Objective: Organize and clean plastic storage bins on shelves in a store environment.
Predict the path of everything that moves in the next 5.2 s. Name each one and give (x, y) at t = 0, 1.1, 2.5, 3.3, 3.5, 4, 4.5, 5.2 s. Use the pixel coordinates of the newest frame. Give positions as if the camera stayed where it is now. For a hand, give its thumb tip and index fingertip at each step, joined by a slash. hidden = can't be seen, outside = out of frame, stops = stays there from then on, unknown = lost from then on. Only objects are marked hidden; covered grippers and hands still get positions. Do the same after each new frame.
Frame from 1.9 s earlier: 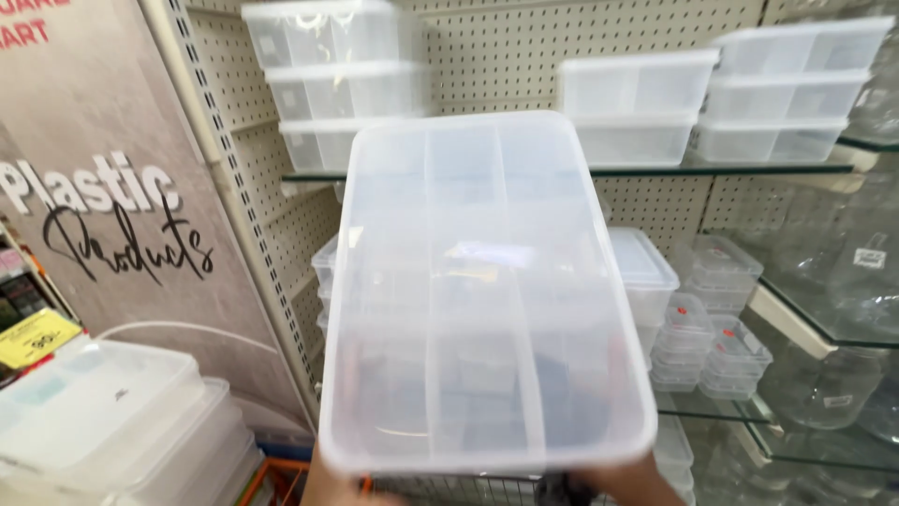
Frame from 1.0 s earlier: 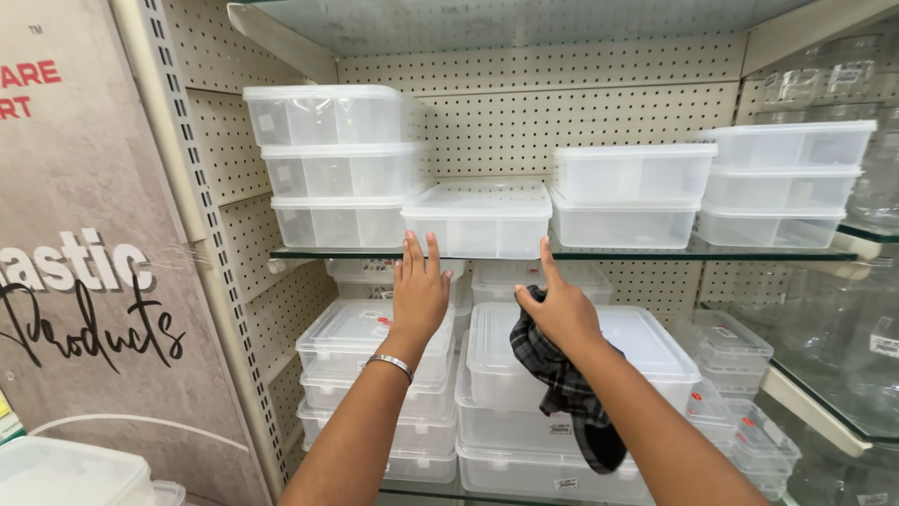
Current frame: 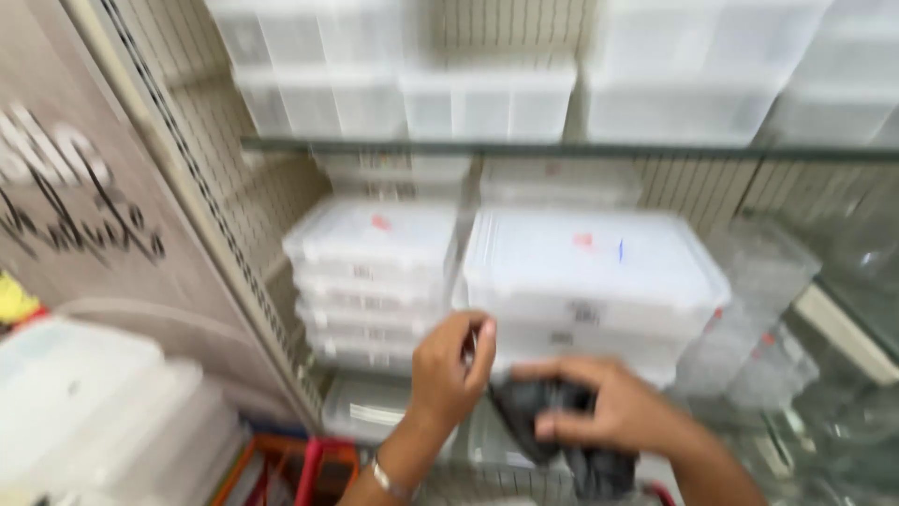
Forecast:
clear plastic divided bin: hidden outside outside outside outside (469, 226) (480, 83) (483, 91)
dark plaid cloth: (565, 429) outside outside outside outside (604, 451) (561, 257) (587, 246)
left hand: (488, 325)/(486, 322) outside outside outside unknown
right hand: (539, 420)/(523, 369) outside outside outside outside (576, 401)/(604, 290) (561, 108)/(583, 84) (539, 148)/(539, 96)

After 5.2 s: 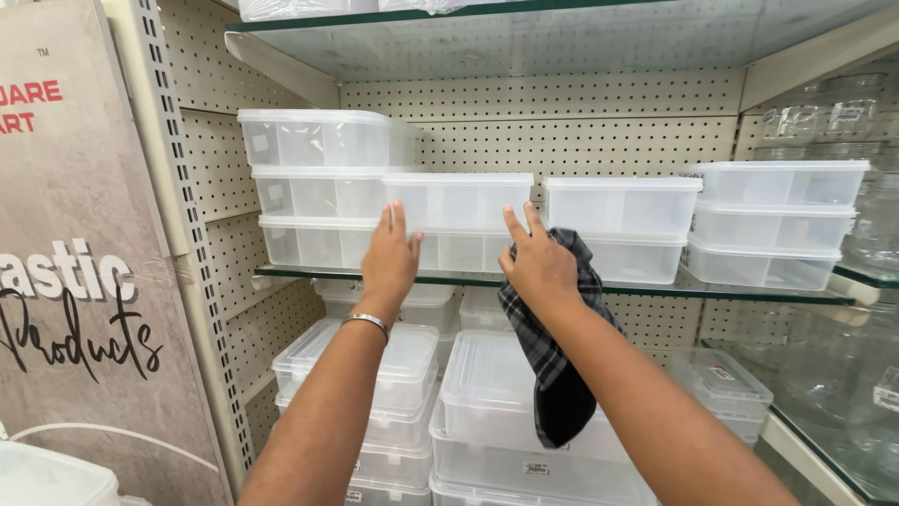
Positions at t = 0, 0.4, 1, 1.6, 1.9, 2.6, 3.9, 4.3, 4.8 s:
clear plastic divided bin: (458, 201) (462, 192) (465, 185) stops
dark plaid cloth: (559, 344) (552, 355) (547, 356) outside outside outside outside outside outside
left hand: (420, 234)/(393, 203) (433, 243)/(399, 200) (436, 240)/(405, 200) outside outside outside outside outside outside
right hand: (509, 251)/(508, 207) (509, 263)/(511, 199) (505, 261)/(509, 203) outside outside outside outside outside outside

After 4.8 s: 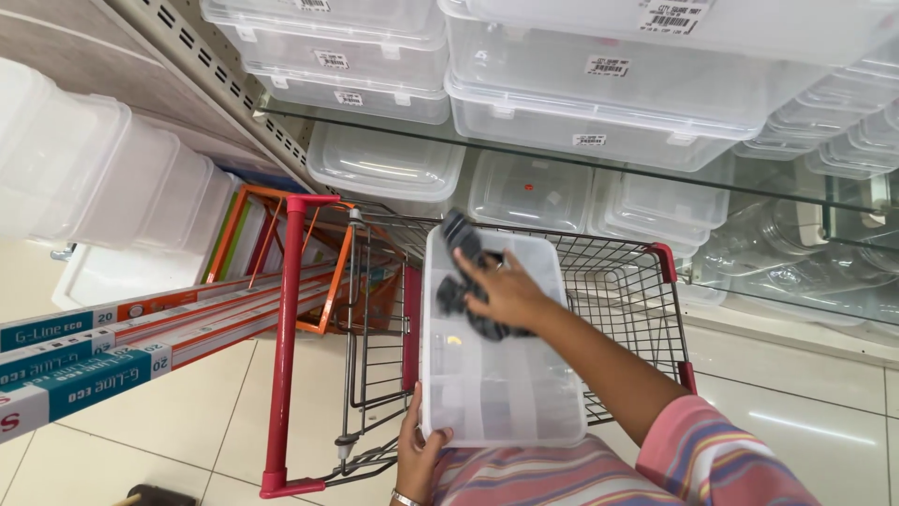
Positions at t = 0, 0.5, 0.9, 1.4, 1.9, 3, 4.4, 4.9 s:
clear plastic divided bin: (500, 342) (484, 339) (458, 337) (457, 327) outside hidden hidden hidden
dark plaid cloth: (473, 281) (529, 314) (564, 359) (539, 299) stops
left hand: (445, 433)/(418, 384) (439, 439)/(410, 393) (425, 439)/(388, 402) (396, 485)/(387, 439) (258, 311)/(258, 238) unknown
right hand: (466, 301)/(455, 254) (518, 330)/(529, 301) (571, 330)/(570, 330) (542, 439)/(523, 349) (573, 255)/(601, 161) unknown

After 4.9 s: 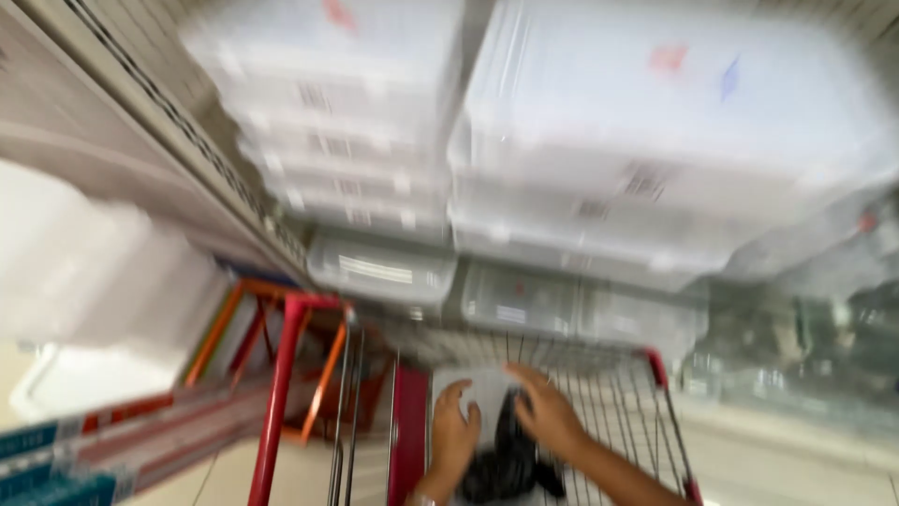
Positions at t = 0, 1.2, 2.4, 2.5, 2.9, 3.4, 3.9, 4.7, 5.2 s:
clear plastic divided bin with blue marking: (485, 422) (491, 452) (478, 459) (484, 466) (478, 459) (494, 481) (499, 480) (472, 499) outside
dark plaid cloth: (508, 461) (517, 474) (515, 479) (534, 444) outside (533, 388) (562, 374) (555, 443) (579, 450)
left hand: (473, 405)/(466, 382) outside outside/(401, 482) outside/(404, 483) outside/(404, 477) outside/(421, 485) (484, 501)/(417, 416) outside/(398, 491) outside/(440, 500)
right hand: (519, 400)/(507, 368) (538, 466)/(550, 461) outside/(424, 465) (464, 432)/(456, 385) outside/(450, 494) (479, 333)/(482, 318) (541, 332)/(558, 310) (552, 413)/(564, 377) (587, 428)/(563, 435)

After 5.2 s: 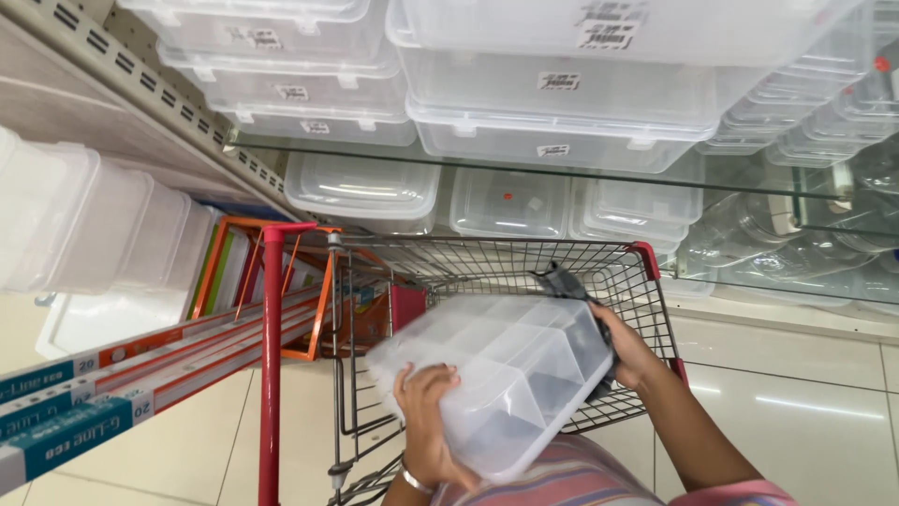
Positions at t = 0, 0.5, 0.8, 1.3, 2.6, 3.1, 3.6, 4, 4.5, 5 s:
clear plastic divided bin with blue marking: (492, 382) (501, 368) (502, 371) (499, 367) (487, 250) (442, 148) hidden hidden hidden hidden
dark plaid cloth: (583, 316) (577, 348) (547, 344) (514, 286) hidden hidden hidden hidden hidden hidden
left hand: (492, 478)/(455, 376) (419, 373)/(431, 367) (448, 383)/(425, 368) (480, 410)/(433, 356) unknown
right hand: (592, 308)/(569, 318) (597, 341)/(582, 337) (566, 353)/(564, 337) (455, 302)/(442, 270) (579, 237)/(542, 232) (596, 159)/(573, 126) unknown

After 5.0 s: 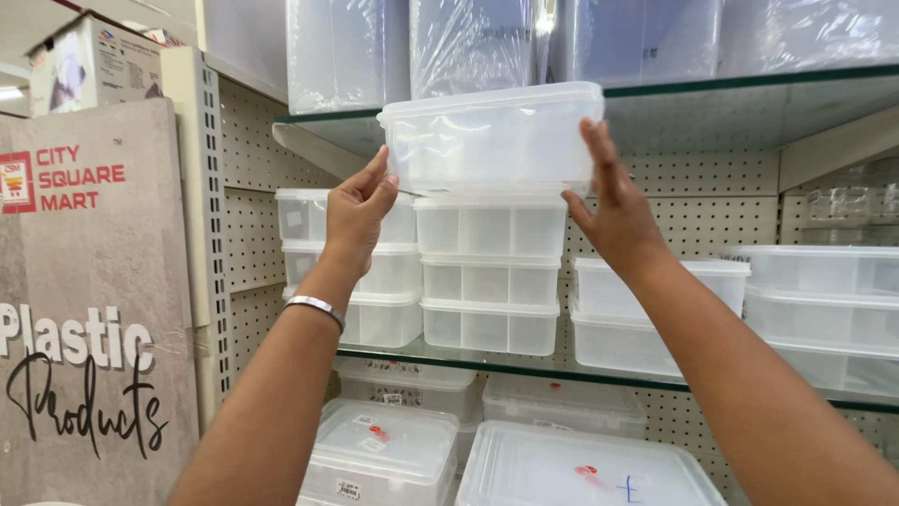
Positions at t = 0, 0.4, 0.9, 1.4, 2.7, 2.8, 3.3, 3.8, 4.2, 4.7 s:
clear plastic divided bin with blue marking: (492, 139) (481, 156) (488, 174) hidden hidden hidden hidden hidden hidden hidden
left hand: (399, 180)/(388, 151) (458, 232)/(447, 183) (482, 280)/(469, 223) outside outside outside outside outside outside outside
right hand: (562, 198)/(592, 123) (548, 236)/(557, 166) (543, 265)/(539, 217) outside outside outside outside outside outside outside

